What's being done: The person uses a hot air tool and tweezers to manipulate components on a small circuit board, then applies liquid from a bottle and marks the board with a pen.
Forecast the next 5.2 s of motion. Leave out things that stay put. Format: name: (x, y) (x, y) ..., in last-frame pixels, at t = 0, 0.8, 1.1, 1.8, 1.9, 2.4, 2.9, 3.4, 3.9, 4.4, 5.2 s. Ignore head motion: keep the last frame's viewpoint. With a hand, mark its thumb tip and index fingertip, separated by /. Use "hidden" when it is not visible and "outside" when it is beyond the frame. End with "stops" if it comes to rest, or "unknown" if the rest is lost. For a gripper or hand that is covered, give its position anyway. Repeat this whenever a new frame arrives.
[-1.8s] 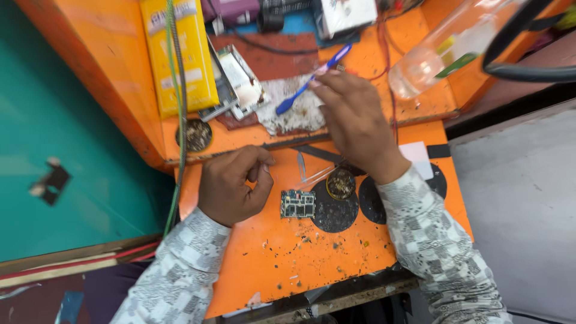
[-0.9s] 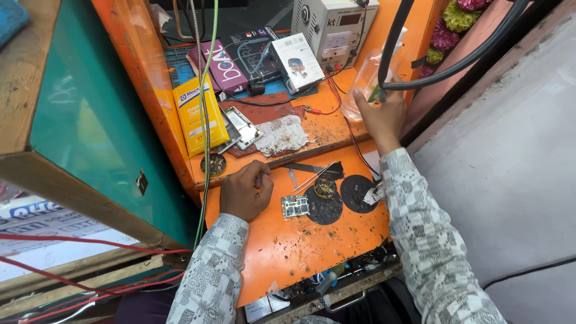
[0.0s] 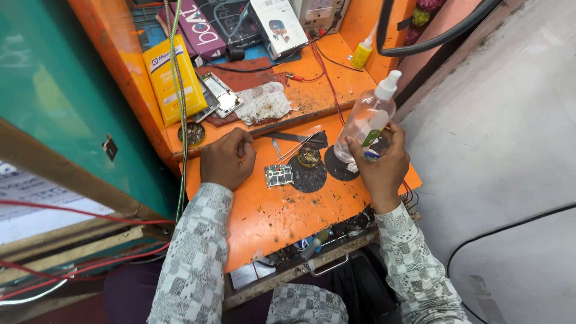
blue toothbrush: (373, 155) (365, 171) (364, 173) (371, 173) (371, 172) (372, 171) (368, 175) (367, 172) (372, 168) (400, 158) (445, 105)
left hand: (248, 144)/(247, 143) (249, 136)/(248, 137) (249, 138)/(248, 137) (158, 312)/(158, 310) (153, 308)/(153, 305) (227, 307)/(220, 305) (295, 281)/(270, 282) (299, 308)/(277, 297) outside (265, 258)/(256, 233) (264, 196)/(256, 178)
right hand: (349, 140)/(386, 121) (336, 155)/(349, 167) (336, 157)/(348, 168) (347, 153)/(358, 165) (348, 152)/(358, 164) (347, 152)/(359, 165) (340, 162)/(352, 173) (340, 153)/(352, 165) (343, 152)/(355, 162) (379, 142)/(390, 134) (402, 92)/(408, 85)

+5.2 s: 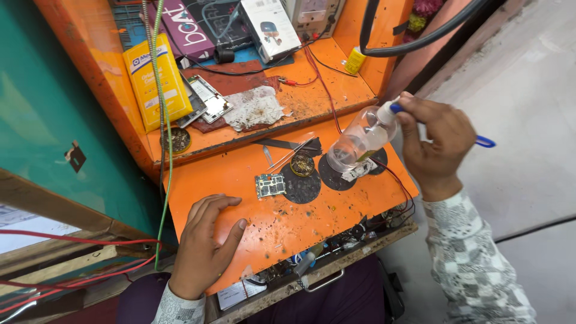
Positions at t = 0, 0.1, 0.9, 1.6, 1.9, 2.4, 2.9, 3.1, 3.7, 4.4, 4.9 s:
blue toothbrush: (443, 125) (437, 124) (449, 117) (366, 163) (320, 198) (311, 197) (318, 190) (313, 196) (315, 193) stops
left hand: (243, 223)/(234, 202) (243, 223)/(235, 204) (242, 224)/(235, 205) (247, 221)/(235, 198) (270, 206)/(255, 166) (263, 197)/(256, 176) stops
right hand: (396, 109)/(402, 102) (399, 106)/(406, 97) (398, 100)/(400, 97) (329, 160)/(332, 155) (293, 187)/(288, 175) (286, 192)/(283, 185) (292, 187)/(291, 183) (288, 192)/(286, 186) (290, 188)/(288, 186) (288, 184)/(287, 184) (290, 185)/(288, 181)

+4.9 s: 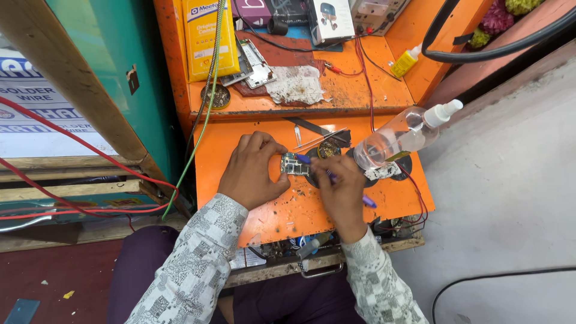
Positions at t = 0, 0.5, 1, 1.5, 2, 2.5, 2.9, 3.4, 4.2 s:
blue toothbrush: (337, 181) (332, 184) (323, 180) (327, 177) (337, 170) (346, 171) (444, 160) (486, 142) (487, 153)
left hand: (283, 175)/(280, 154) (283, 175)/(281, 153) (283, 176)/(281, 153) (282, 179)/(282, 153) (275, 178)/(281, 146) (273, 158)/(273, 155) (270, 155)/(272, 155) (267, 159)/(270, 154) (268, 161)/(273, 152)
right hand: (311, 171)/(311, 167) (313, 171)/(311, 169) (305, 170)/(301, 164) (305, 168)/(304, 160) (321, 159)/(323, 148) (328, 158)/(335, 148) (419, 132)/(433, 127) (440, 113)/(453, 102) (443, 116)/(449, 111)

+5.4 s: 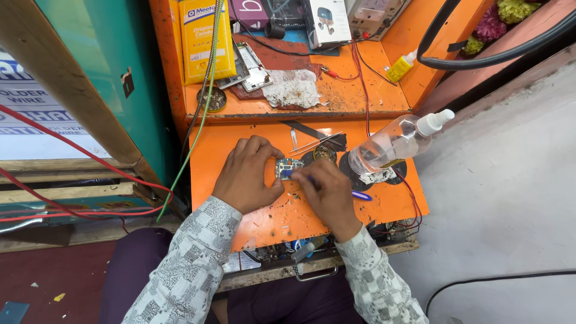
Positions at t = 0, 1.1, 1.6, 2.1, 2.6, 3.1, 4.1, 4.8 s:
left hand: (277, 182)/(277, 157) (281, 186)/(274, 163) (282, 195)/(285, 148) (282, 192)/(292, 144) (283, 192)/(291, 147) (282, 195)/(288, 155) (287, 197)/(290, 162) (280, 197)/(287, 162)
right hand: (297, 172)/(302, 170) (300, 173)/(302, 171) (299, 175)/(302, 172) (306, 181)/(305, 173) (301, 182)/(302, 180) (296, 181)/(297, 176) (289, 182)/(291, 175) (295, 176)/(299, 172)

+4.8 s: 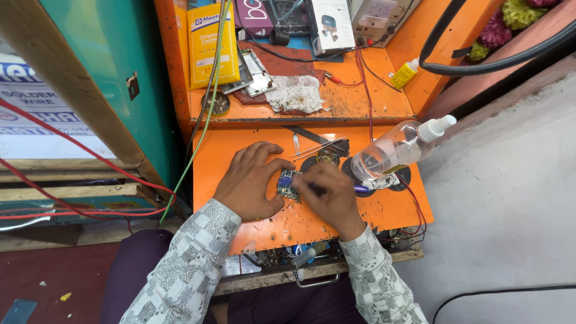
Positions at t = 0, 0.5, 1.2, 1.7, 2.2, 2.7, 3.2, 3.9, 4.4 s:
blue toothbrush: (324, 185) (332, 184) (332, 186) (324, 193) (384, 194) (487, 164) (502, 163) (496, 155) (478, 159)
left hand: (280, 202)/(288, 167) (279, 198)/(287, 166) (278, 197)/(288, 168) (278, 196)/(287, 165) (278, 197)/(284, 153) stops
right hand: (296, 181)/(300, 177) (298, 182)/(302, 178) (300, 178)/(305, 179) (294, 190)/(299, 187) (361, 175)/(371, 172) (452, 133)/(467, 123) (435, 125)/(441, 122) (441, 116)/(441, 111) (438, 121)/(440, 114)

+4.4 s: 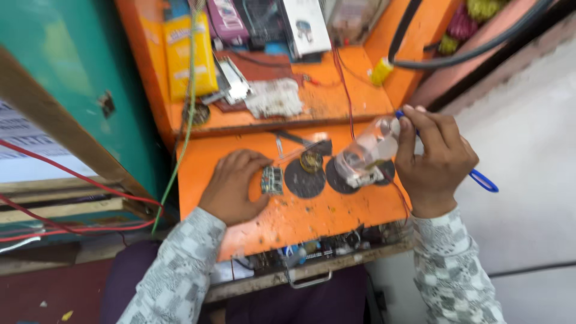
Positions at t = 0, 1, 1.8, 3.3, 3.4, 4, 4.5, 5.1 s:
blue toothbrush: (446, 152) (308, 176) (303, 184) (314, 180) (313, 182) (319, 181) (312, 187) (319, 182)
right hand: (407, 118)/(408, 111) (274, 180)/(277, 177) (275, 180)/(277, 176) (279, 179)/(281, 176) (278, 180)/(280, 176) (278, 177)/(282, 177) stops

